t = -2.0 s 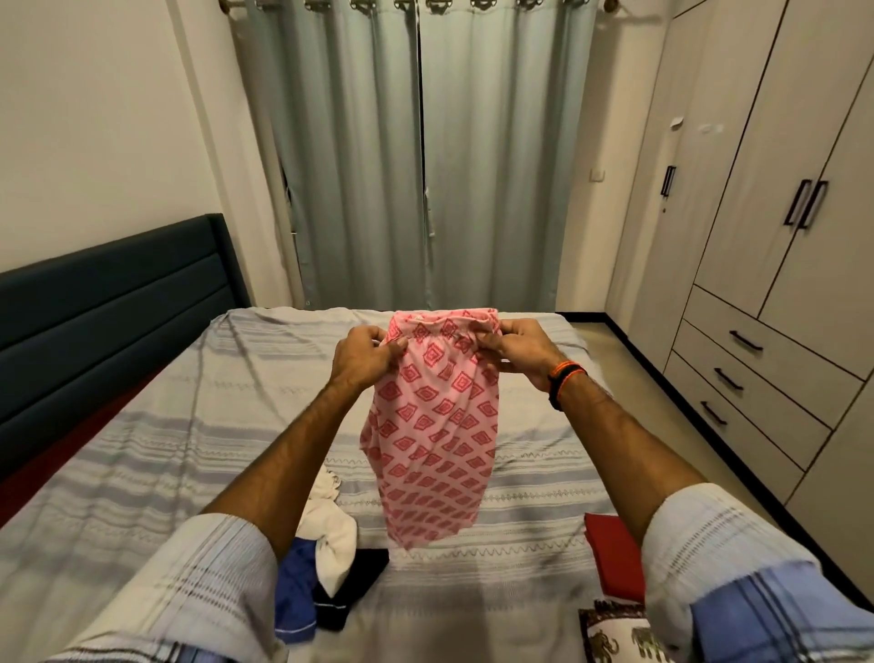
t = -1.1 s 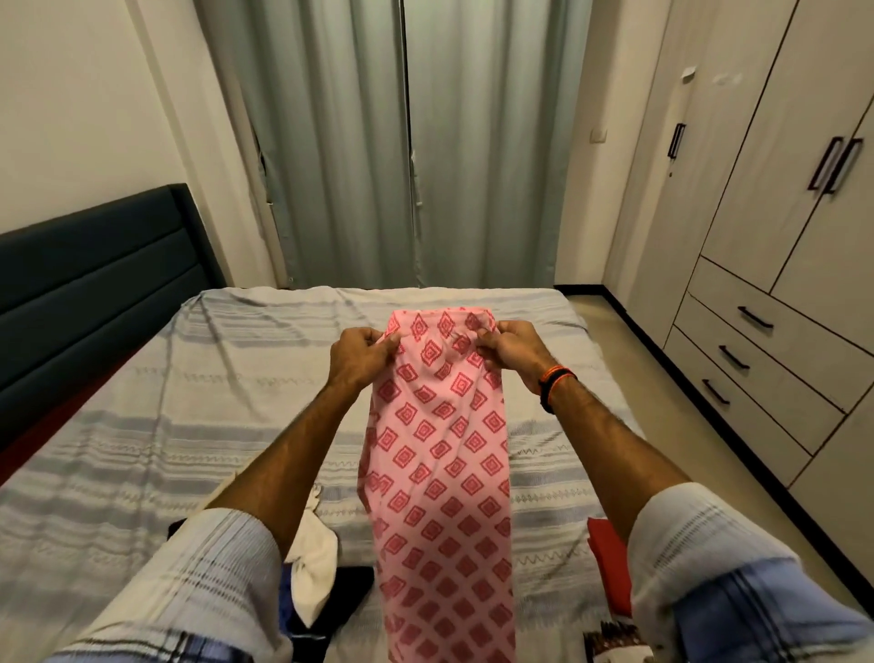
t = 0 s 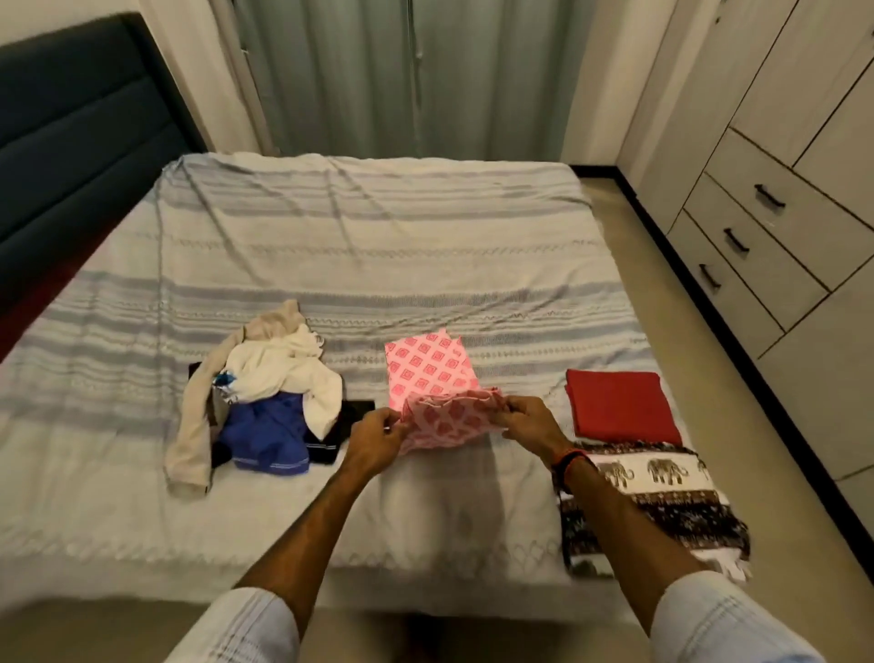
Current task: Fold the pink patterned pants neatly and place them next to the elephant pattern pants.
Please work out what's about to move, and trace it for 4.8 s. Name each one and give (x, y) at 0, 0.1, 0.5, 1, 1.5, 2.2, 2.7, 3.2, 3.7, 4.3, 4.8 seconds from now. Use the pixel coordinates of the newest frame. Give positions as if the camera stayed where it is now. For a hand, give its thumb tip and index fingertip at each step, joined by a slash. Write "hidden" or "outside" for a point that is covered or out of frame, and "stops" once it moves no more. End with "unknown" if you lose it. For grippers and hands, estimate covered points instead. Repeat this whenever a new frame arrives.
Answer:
pink patterned pants: (436, 385) (438, 407) (444, 471) (438, 475) (437, 432) (435, 428) (434, 425) (442, 472) (441, 463) (435, 442) (432, 445)
left hand: (412, 423)/(404, 432) (418, 462)/(410, 466) (424, 547)/(414, 556) (416, 567)/(409, 573) (416, 453)/(407, 460) (418, 523)/(420, 482) (406, 507)/(419, 481) (410, 554)/(429, 532) (413, 517)/(416, 499) (388, 424)/(385, 413) (411, 457)/(389, 439)
right hand: (479, 414)/(483, 420) (481, 448)/(486, 453) (491, 548)/(499, 559) (483, 551)/(493, 564) (469, 440)/(480, 457) (464, 517)/(459, 478) (475, 494)/(470, 486) (503, 529)/(492, 527) (492, 487)/(486, 483) (472, 404)/(468, 402) (457, 445)/(466, 433)

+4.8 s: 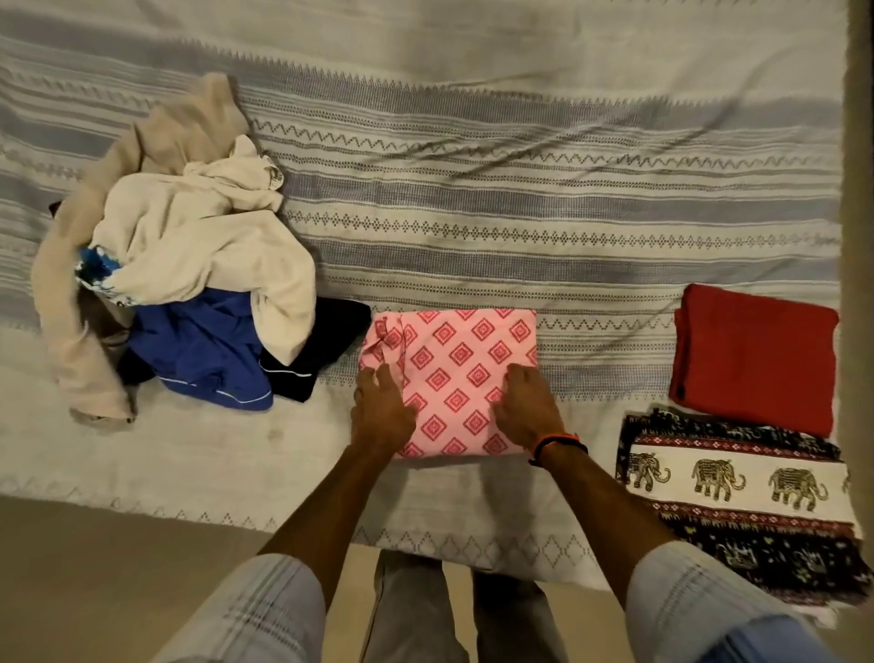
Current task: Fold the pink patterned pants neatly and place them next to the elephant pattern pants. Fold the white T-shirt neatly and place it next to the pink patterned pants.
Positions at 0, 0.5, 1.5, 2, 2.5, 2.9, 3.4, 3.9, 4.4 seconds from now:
pink patterned pants: (453, 381) (456, 381) (582, 462) (765, 538) (783, 542) (779, 540) (779, 540) (779, 540) hidden
left hand: (422, 408)/(390, 369) (430, 396)/(418, 389) (544, 486)/(535, 450) (754, 576)/(734, 524) (807, 607)/(763, 556) (783, 606)/(723, 549) (611, 605)/(565, 546) (255, 581)/(236, 542) (108, 460)/(105, 443)
right hand: (494, 403)/(508, 378) (491, 387)/(500, 385) (647, 488)/(652, 467) (854, 577)/(853, 553) (870, 612)/outside (858, 612)/(858, 578) (714, 606)/(717, 566) (382, 545)/(393, 506) (228, 392)/(235, 364)

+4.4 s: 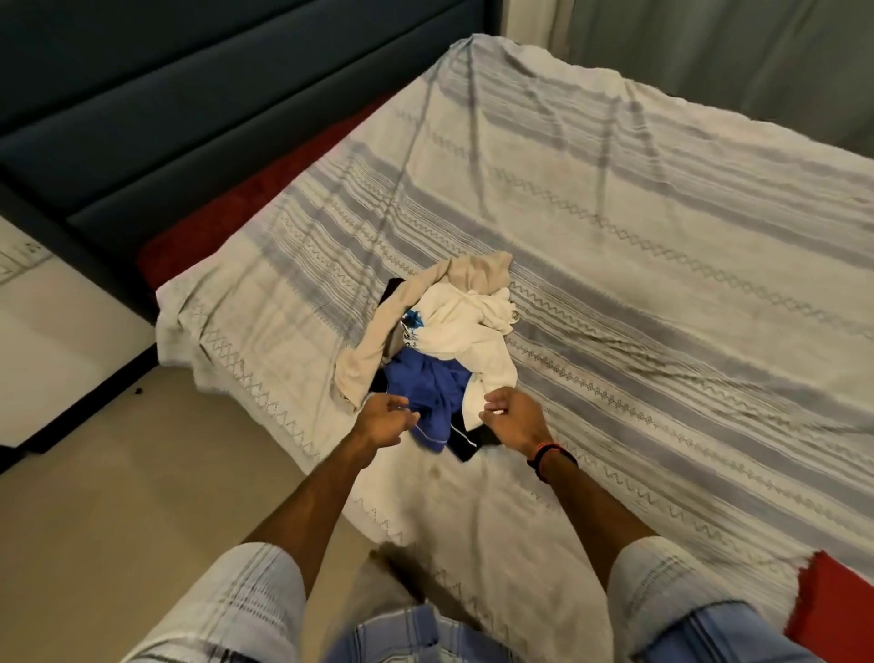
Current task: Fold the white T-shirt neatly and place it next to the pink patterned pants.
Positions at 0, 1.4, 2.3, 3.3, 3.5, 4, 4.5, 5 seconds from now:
white sleeveless T-shirt: (467, 335) (473, 333) (499, 318) (534, 378) (571, 375) (608, 375) (603, 392) (556, 389)
left hand: (415, 417)/(407, 409) (442, 331)/(433, 324) (504, 286)/(484, 297) (575, 355)/(549, 319) (609, 320)/(563, 284) (681, 262)/(697, 272) (696, 190)/(684, 201) (706, 273)/(683, 248)
right hand: (485, 417)/(490, 405) (451, 282)/(465, 297) (496, 224)/(508, 209) (645, 245)/(629, 271) (695, 253)/(696, 238) (746, 317)/(780, 249) (788, 296)/(745, 312) (742, 220)/(695, 231)

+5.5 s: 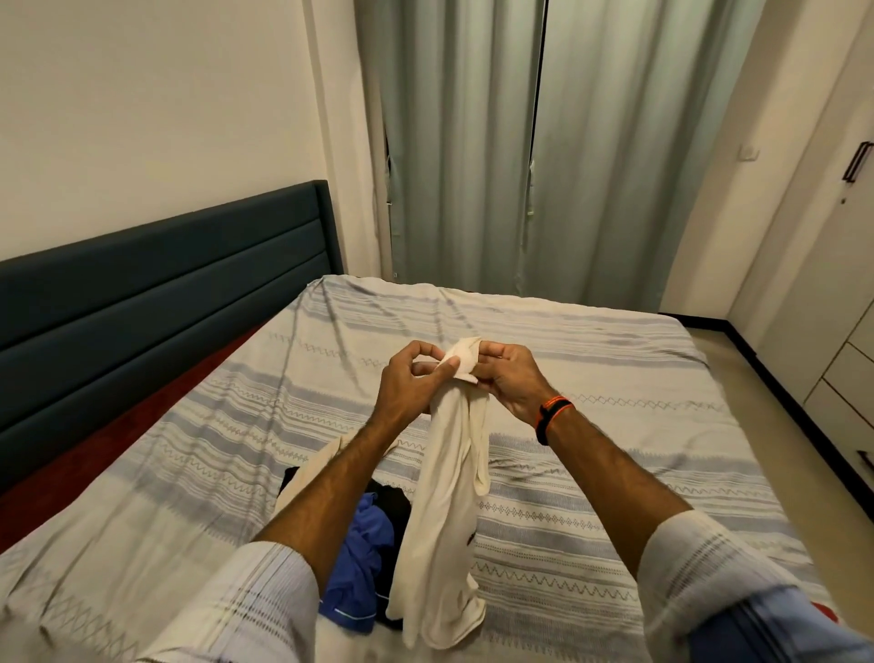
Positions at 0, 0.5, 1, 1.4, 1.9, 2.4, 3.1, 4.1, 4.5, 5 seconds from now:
white sleeveless T-shirt: (444, 492) (442, 480) (441, 491) (451, 458) (449, 484) (470, 482) (447, 491) (453, 486) (448, 503) (463, 487)
left hand: (462, 360)/(443, 362) (400, 333)/(403, 343) (446, 341)/(436, 346) (429, 385)/(424, 407) (466, 355)/(454, 364) (419, 374)/(420, 391) (406, 376)/(406, 391) (404, 371)/(411, 370) (444, 378)/(443, 367) (413, 356)/(409, 338)
right hand: (467, 372)/(457, 354) (507, 378)/(505, 389) (447, 378)/(469, 387) (489, 315)/(499, 344) (457, 379)/(451, 358) (503, 366)/(501, 338) (496, 362)/(490, 355) (495, 372)/(494, 354) (448, 374)/(451, 369) (469, 374)/(477, 375)

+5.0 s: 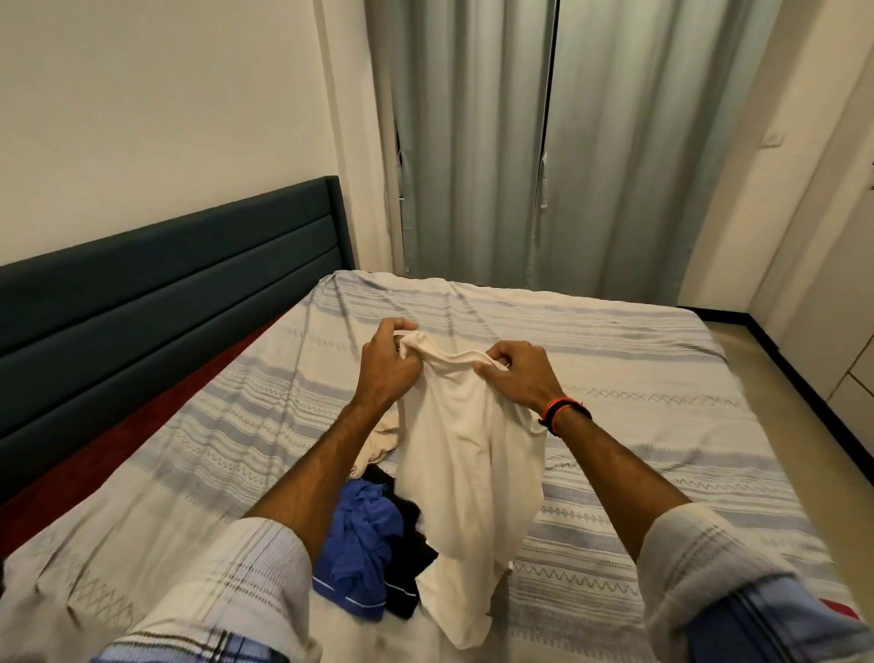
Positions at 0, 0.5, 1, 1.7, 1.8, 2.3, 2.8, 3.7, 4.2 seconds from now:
white sleeveless T-shirt: (468, 478) (437, 492) (451, 484) (449, 492) (450, 493) (466, 460) (490, 447) (522, 426) (534, 375)
left hand: (418, 347)/(414, 329) (451, 359)/(438, 351) (436, 344)/(427, 322) (455, 349)/(438, 336) (452, 347)/(435, 336) (454, 417)/(439, 413) (415, 385)/(394, 374) (399, 276)/(401, 270) (394, 188)/(395, 184)
right hand: (475, 365)/(483, 366) (452, 353)/(455, 349) (480, 346)/(472, 335) (459, 347)/(461, 344) (448, 358)/(453, 349) (505, 288)/(500, 304) (590, 263)/(586, 279) (643, 287)/(684, 279) (710, 220)/(743, 238)

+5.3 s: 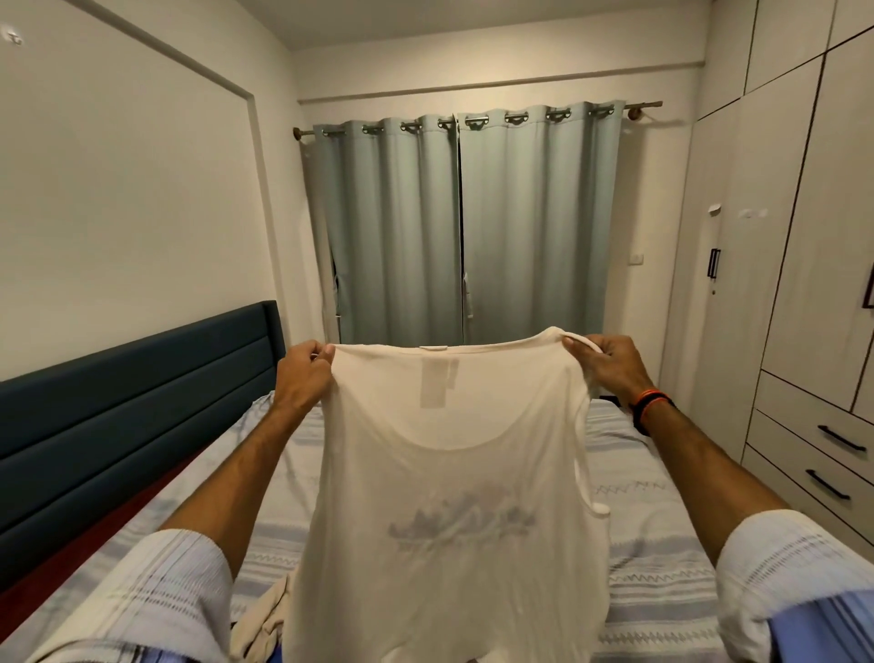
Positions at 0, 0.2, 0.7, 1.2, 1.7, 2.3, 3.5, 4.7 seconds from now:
white sleeveless T-shirt: (456, 506) (455, 510) (453, 514) (449, 521) (443, 557) (433, 571) (435, 593) (443, 522)
left hand: (327, 346)/(331, 364) (332, 345)/(336, 360) (334, 351)/(337, 363) (353, 386)/(351, 402) (431, 399)/(417, 403) (434, 418)/(422, 418) (409, 442)/(398, 434) (372, 354)/(372, 367)
right hand: (564, 340)/(581, 366) (559, 343)/(569, 366) (548, 349)/(561, 371) (514, 378)/(530, 395) (433, 403)/(438, 415) (445, 433)/(421, 425) (438, 439)/(430, 420) (496, 362)/(489, 361)

